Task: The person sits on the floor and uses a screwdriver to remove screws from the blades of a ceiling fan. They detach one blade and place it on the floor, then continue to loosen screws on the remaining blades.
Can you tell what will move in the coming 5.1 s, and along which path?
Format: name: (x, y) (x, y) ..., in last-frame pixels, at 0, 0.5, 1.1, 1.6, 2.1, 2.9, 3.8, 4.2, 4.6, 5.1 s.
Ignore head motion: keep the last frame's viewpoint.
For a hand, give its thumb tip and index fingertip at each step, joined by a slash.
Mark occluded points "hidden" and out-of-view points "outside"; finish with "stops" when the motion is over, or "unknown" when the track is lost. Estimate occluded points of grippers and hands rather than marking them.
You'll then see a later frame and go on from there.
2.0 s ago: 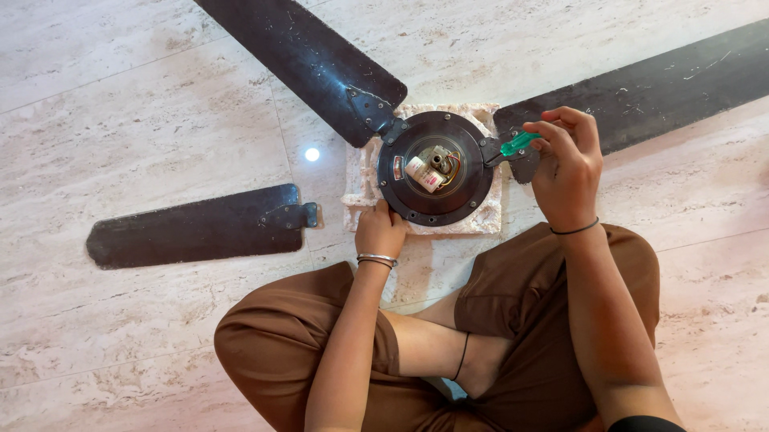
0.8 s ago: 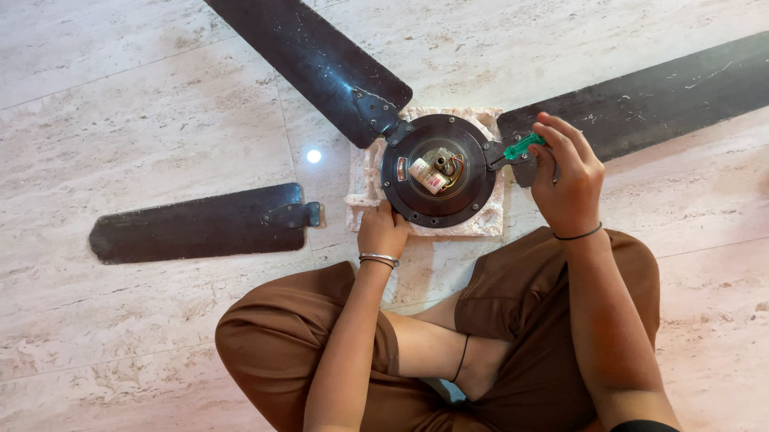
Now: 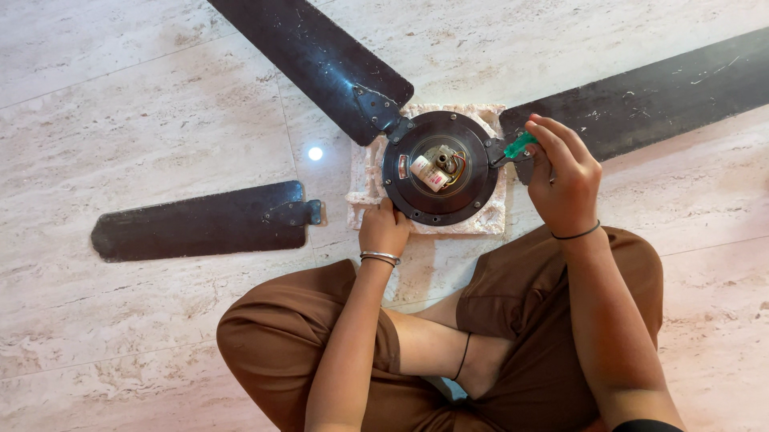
right hand: (540, 142)/(532, 122) (548, 146)/(535, 125) (547, 140)/(539, 130) (538, 139)/(541, 134) (545, 154)/(523, 137) (541, 151)/(526, 136) (537, 143)/(539, 132) (538, 140)/(546, 130) (537, 139)/(548, 133) (545, 137)/(556, 129)

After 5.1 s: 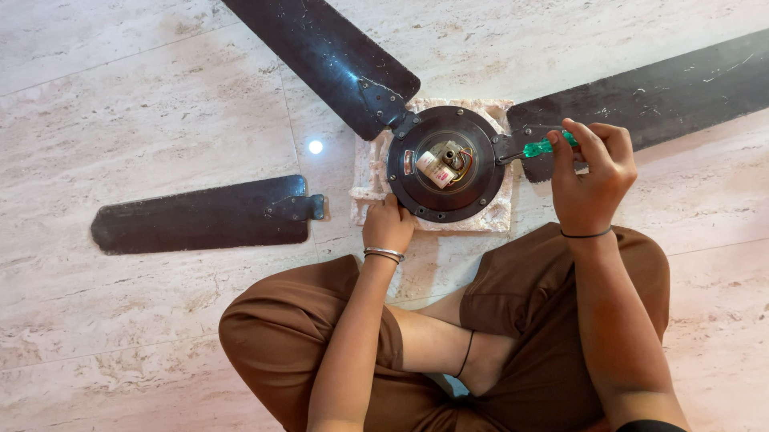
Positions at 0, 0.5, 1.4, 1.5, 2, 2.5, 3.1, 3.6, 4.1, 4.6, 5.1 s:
green-handled screwdriver: (535, 149) (537, 149) (527, 149) (528, 150) (530, 152) (530, 147) (531, 151) (528, 153) (526, 157) (524, 155) (526, 162)
left hand: (402, 209)/(397, 208) (403, 209)/(397, 208) (402, 210)/(396, 207) (403, 210)/(396, 208) (402, 210)/(396, 207) (416, 199)/(410, 172) (423, 206)/(429, 169) stops
right hand: (553, 134)/(565, 126) (552, 132)/(565, 126) (564, 148)/(545, 131) (567, 151)/(544, 130) (559, 152)/(544, 129) (562, 147)/(552, 134) (563, 147)/(553, 131) (540, 147)/(548, 130) (533, 151)/(545, 148) (546, 153)/(538, 135) (552, 151)/(546, 134)

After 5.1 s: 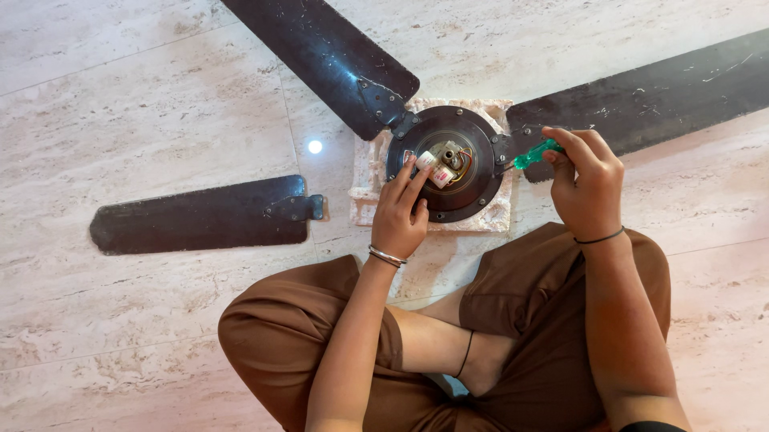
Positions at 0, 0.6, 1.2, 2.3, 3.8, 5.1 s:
green-handled screwdriver: (527, 158) (534, 149) (538, 144) (529, 174) (450, 238) (494, 202)
small metal screw: (500, 160) (499, 158) (499, 157) (497, 160) hidden (415, 242)
left hand: (421, 202)/(428, 165) (422, 202)/(427, 165) (421, 200)/(427, 165) (422, 201)/(426, 165) (400, 222)/(385, 213) (436, 242)/(422, 243)
right hand: (554, 147)/(548, 130) (559, 142)/(559, 129) (573, 137)/(576, 122) (500, 163)/(500, 155) (430, 244)/(430, 242) (513, 175)/(484, 186)

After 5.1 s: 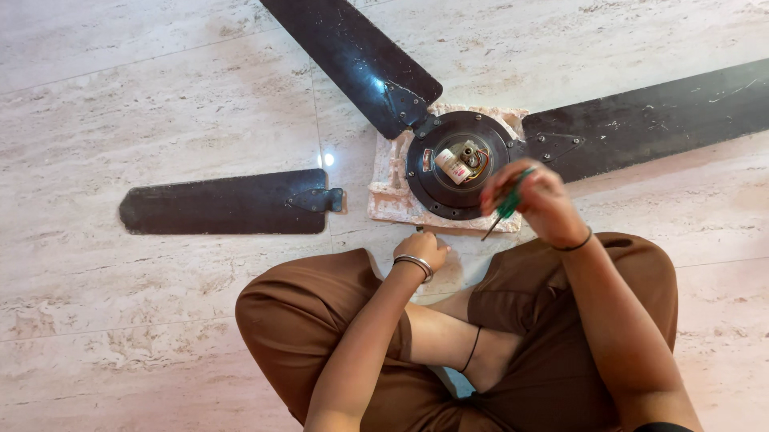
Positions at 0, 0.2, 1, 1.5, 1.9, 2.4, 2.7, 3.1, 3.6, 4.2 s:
green-handled screwdriver: (508, 204) (584, 153) (559, 122) (554, 120) (556, 121) (556, 122) (556, 124) (555, 123) (554, 124) (545, 120)
white capacitor and wired fan shaft: (453, 167) (453, 167) (453, 167) (450, 163) (449, 163) (475, 165) (481, 156) (480, 156) (479, 150) (450, 147)
left hand: (446, 247)/(432, 248) (449, 235)/(440, 238) (445, 210)/(442, 168) (450, 212)/(439, 168) (454, 216)/(438, 172) (455, 215)/(446, 181) (446, 204)/(424, 160) (458, 207)/(437, 157) (466, 216)/(431, 165) (492, 242)/(494, 194)
right hand: (528, 178)/(498, 189) (653, 127)/(600, 131) (560, 113)/(571, 111) (555, 112)/(566, 105) (556, 113)/(567, 107) (557, 112)/(570, 107) (555, 113)/(567, 109) (553, 114)/(567, 108) (552, 114)/(565, 109) (551, 116)/(579, 85)

